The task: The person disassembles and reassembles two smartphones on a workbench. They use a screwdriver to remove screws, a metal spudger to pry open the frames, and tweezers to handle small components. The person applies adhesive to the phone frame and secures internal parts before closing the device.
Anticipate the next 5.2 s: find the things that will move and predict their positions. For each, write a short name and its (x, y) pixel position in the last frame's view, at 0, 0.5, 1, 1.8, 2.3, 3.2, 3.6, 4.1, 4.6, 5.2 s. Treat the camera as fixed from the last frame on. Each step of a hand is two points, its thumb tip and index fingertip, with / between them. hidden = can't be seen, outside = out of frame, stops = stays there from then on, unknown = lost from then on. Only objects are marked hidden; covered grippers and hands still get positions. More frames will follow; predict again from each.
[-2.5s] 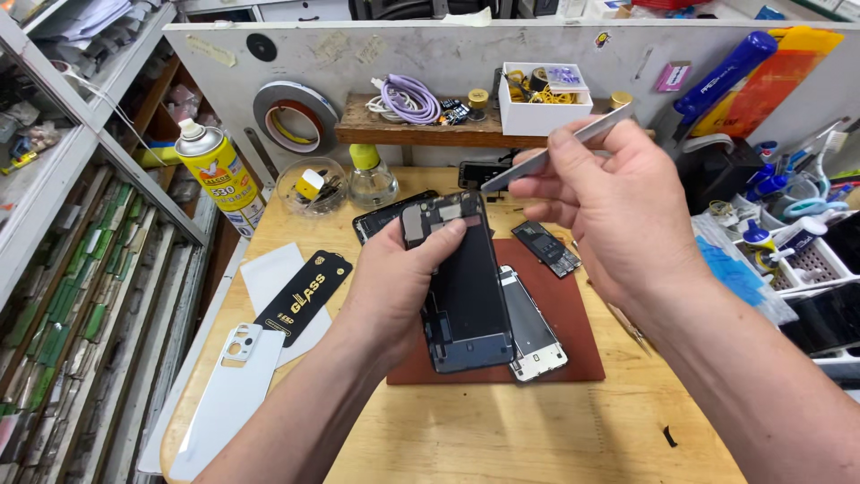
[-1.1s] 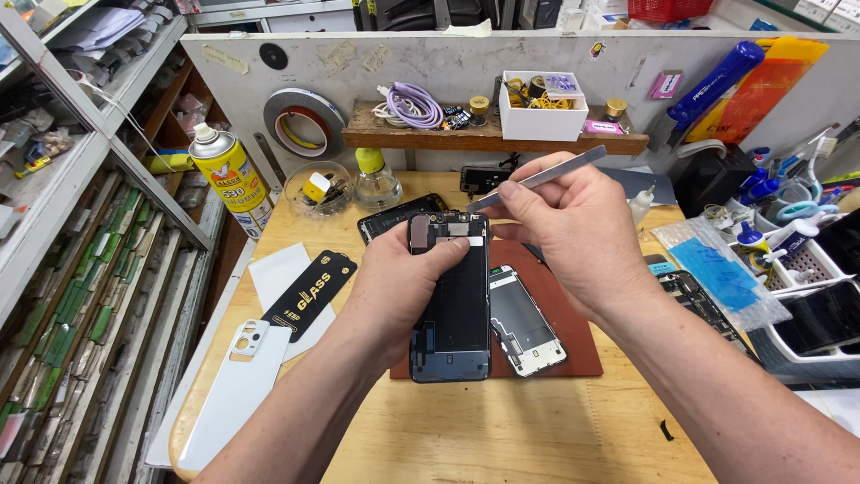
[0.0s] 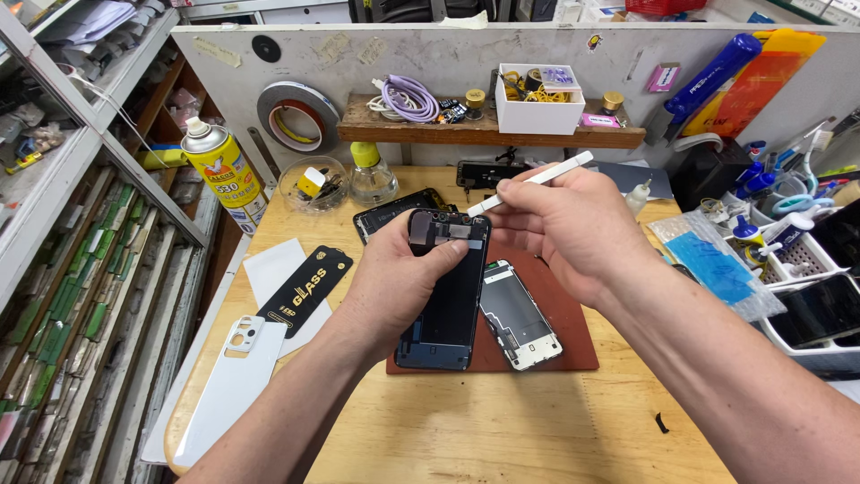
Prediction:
black phone display assembly: (442, 292) (444, 293) (445, 297) (446, 295) (443, 291) (448, 293) (449, 295) (452, 294) (444, 295) (447, 323)
flat metal spudger: (529, 183) (535, 181) (533, 183) (533, 175) (526, 173) (534, 183) (532, 192) (534, 198) (527, 190) (567, 199)
left hand: (464, 247)/(456, 244) (461, 238)/(461, 234) (465, 250)/(459, 247) (464, 248)/(461, 240) (463, 244)/(458, 237) (468, 245)/(462, 239) (465, 230)/(460, 239) (467, 228)/(459, 243) (464, 230)/(450, 246) (471, 265)/(470, 263)
right hand: (507, 181)/(503, 187) (506, 190)/(510, 183) (508, 187)/(506, 190) (505, 185)/(504, 186) (501, 184)/(502, 186) (504, 188)/(508, 191) (499, 198)/(502, 203) (501, 207)/(507, 209) (503, 193)/(504, 200) (544, 206)/(539, 207)

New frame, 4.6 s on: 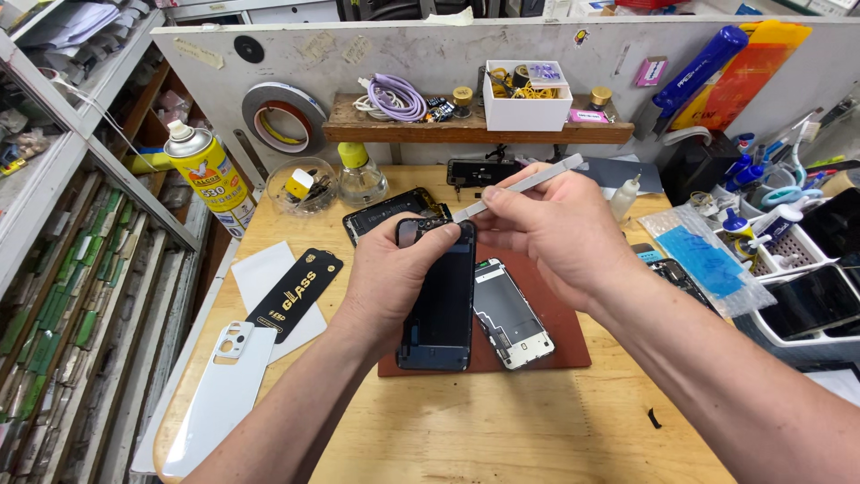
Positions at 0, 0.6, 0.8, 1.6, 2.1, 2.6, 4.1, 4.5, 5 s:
black phone display assembly: (437, 296) (441, 324) (449, 316) (443, 314) (443, 317) (428, 314) (398, 310) (401, 313) (408, 318)
flat metal spudger: (517, 187) (559, 194) (542, 210) (533, 205) (534, 224) (676, 186) (482, 210) (483, 212) (486, 216)
small translucent needle-tip bottle: (625, 198) (625, 198) (625, 198) (625, 198) (625, 198) (626, 200) (458, 233) (459, 234) (464, 239)
left hand: (454, 229)/(441, 246) (463, 264)/(463, 262) (470, 258)/(474, 255) (471, 254)/(466, 251) (465, 247)/(471, 249) (431, 256)/(438, 255) (410, 261)/(406, 250) (414, 260)/(411, 250) (418, 262)/(418, 249)
right hand: (494, 191)/(495, 197) (536, 202)/(531, 203) (512, 222)/(510, 219) (510, 207)/(506, 214) (496, 234)/(497, 231) (624, 201)/(653, 186) (452, 245)/(456, 226) (456, 246)/(459, 228) (460, 252)/(463, 231)

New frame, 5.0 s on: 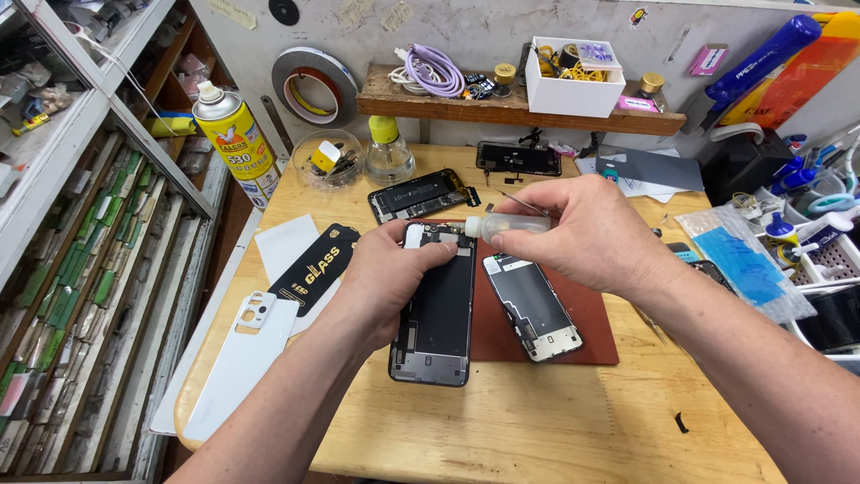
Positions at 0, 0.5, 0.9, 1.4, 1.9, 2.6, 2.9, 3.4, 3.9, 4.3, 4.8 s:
flat metal spudger: (527, 204) (519, 213) (535, 203) (544, 194) (533, 206) (528, 211) (525, 212) (538, 208) (640, 199) (697, 194) (675, 200)
small translucent needle-tip bottle: (509, 227) (507, 233) (515, 223) (526, 218) (518, 233) (510, 232) (509, 233) (522, 234) (562, 193) (667, 198) (646, 200)
left hand: (451, 248)/(450, 234) (452, 248)/(449, 237) (453, 250)/(452, 236) (450, 251)/(445, 236) (451, 250)/(446, 236) (459, 254)/(455, 237) (457, 257)/(456, 239) (449, 253)/(443, 236) (446, 260)/(443, 248) (437, 274)/(423, 250) (440, 277)/(423, 248)
right hand: (497, 241)/(499, 218) (495, 250)/(501, 221) (503, 238)/(507, 216) (514, 232)/(519, 211) (507, 246)/(510, 225) (498, 250)/(501, 221) (497, 249)/(502, 223) (510, 248)/(516, 226) (567, 190)/(556, 196) (659, 201)/(673, 196) (637, 214)/(659, 204)

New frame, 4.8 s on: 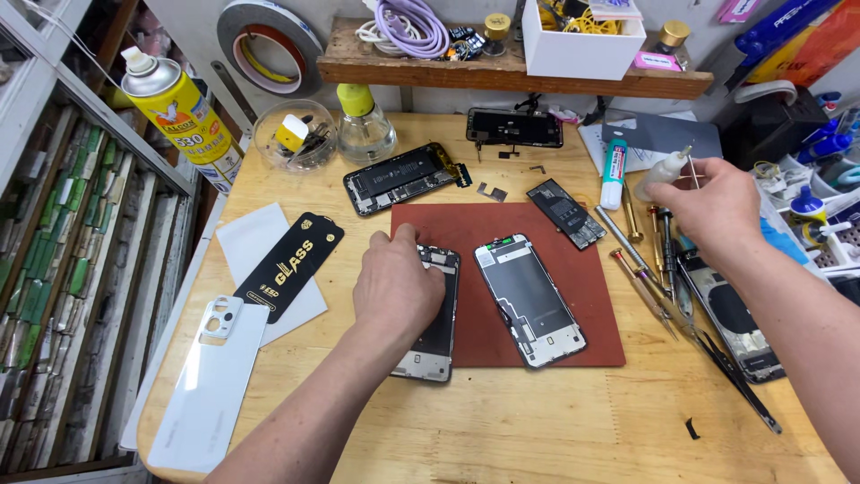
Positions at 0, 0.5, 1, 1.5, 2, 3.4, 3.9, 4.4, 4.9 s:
flat metal spudger: (693, 175) (607, 278) (612, 314) stops
rose-gold precision screwdriver: (640, 286) (635, 277) (631, 270) (648, 257) (607, 218) hidden hidden (425, 234) (449, 211)
right hand: (649, 191)/(675, 179) (605, 285)/(609, 273) (624, 275)/(629, 267) (637, 268)/(641, 257) (617, 201)/(647, 161) (411, 223)/(417, 209) (415, 222)/(403, 208) (441, 216)/(424, 203) (455, 204)/(452, 187)

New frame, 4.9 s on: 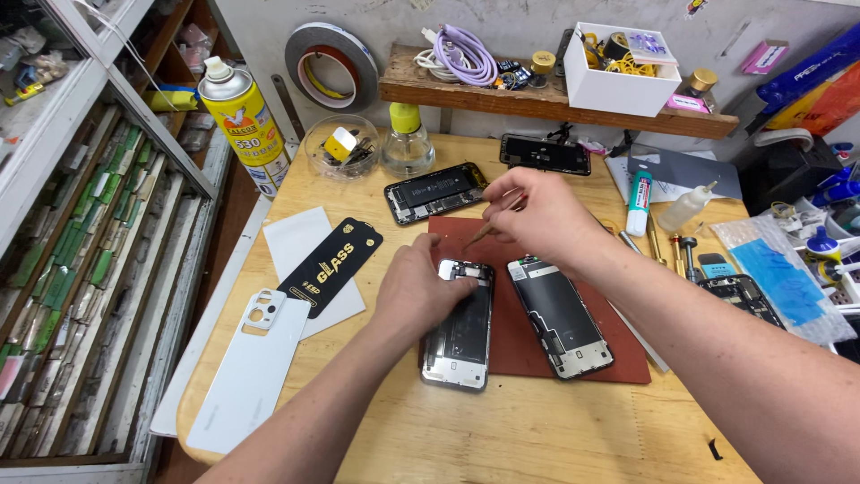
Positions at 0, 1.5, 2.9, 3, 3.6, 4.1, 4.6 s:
black phone display assembly: (458, 325) (462, 324) (465, 325) (463, 323) (462, 313) (497, 291) (500, 294)
flat metal spudger: (641, 340) (641, 340) (632, 302) (635, 293) (653, 255) (719, 206) (722, 212)
rose-gold precision screwdriver: (493, 222) (589, 218) hidden hidden hidden hidden hidden
left hand: (468, 284)/(432, 239) (437, 229)/(435, 215) (489, 307)/(441, 265) (492, 309)/(441, 266) (475, 281)/(464, 266) (516, 228)/(514, 220) (528, 232)/(523, 217)
right hand: (490, 218)/(487, 202) (608, 218)/(613, 213) (639, 324)/(632, 303) (643, 314)/(635, 292) (635, 239)/(602, 240) (670, 187)/(638, 178) (667, 194)/(636, 187)

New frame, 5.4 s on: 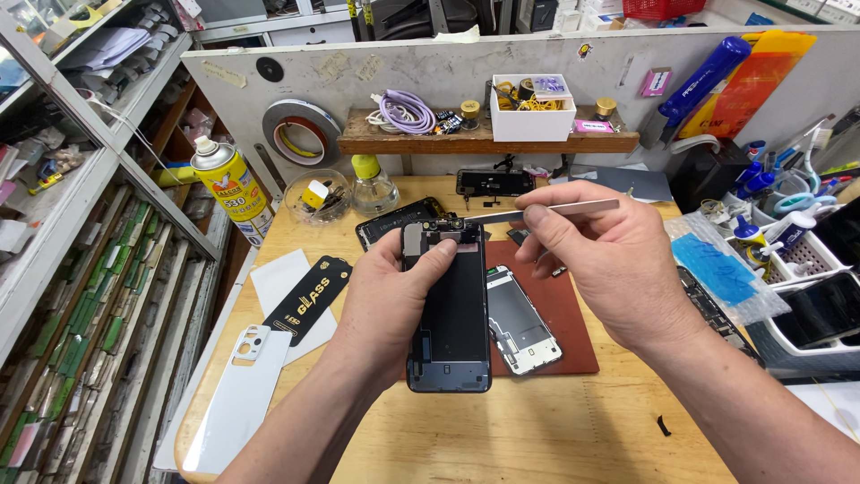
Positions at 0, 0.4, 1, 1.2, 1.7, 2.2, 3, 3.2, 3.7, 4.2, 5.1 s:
black phone display assembly: (447, 307) (445, 307) (439, 307) (436, 306) (440, 310) (437, 314) (439, 310) (441, 310) (435, 310) (433, 319) (446, 305)
flat metal spudger: (542, 212) (537, 215) (533, 220) (530, 218) (537, 207) (529, 220) (527, 212) (530, 217) (521, 210) (519, 226) (523, 220)
left hand: (450, 241)/(451, 242) (455, 243)/(453, 252) (451, 242)/(448, 251) (451, 243)/(445, 250) (454, 249)/(453, 250) (452, 253)/(451, 254) (455, 250)/(453, 254) (454, 250)/(452, 255) (450, 254)/(449, 252) (452, 262)/(453, 265) (451, 243)/(452, 248)
right hand: (536, 216)/(518, 208) (528, 219)/(513, 209) (526, 215)/(511, 211) (521, 221)/(509, 215) (531, 208)/(513, 205) (516, 223)/(503, 220) (523, 214)/(506, 211) (519, 217)/(505, 213) (518, 205)/(504, 209) (506, 228)/(494, 228) (519, 219)/(503, 216)

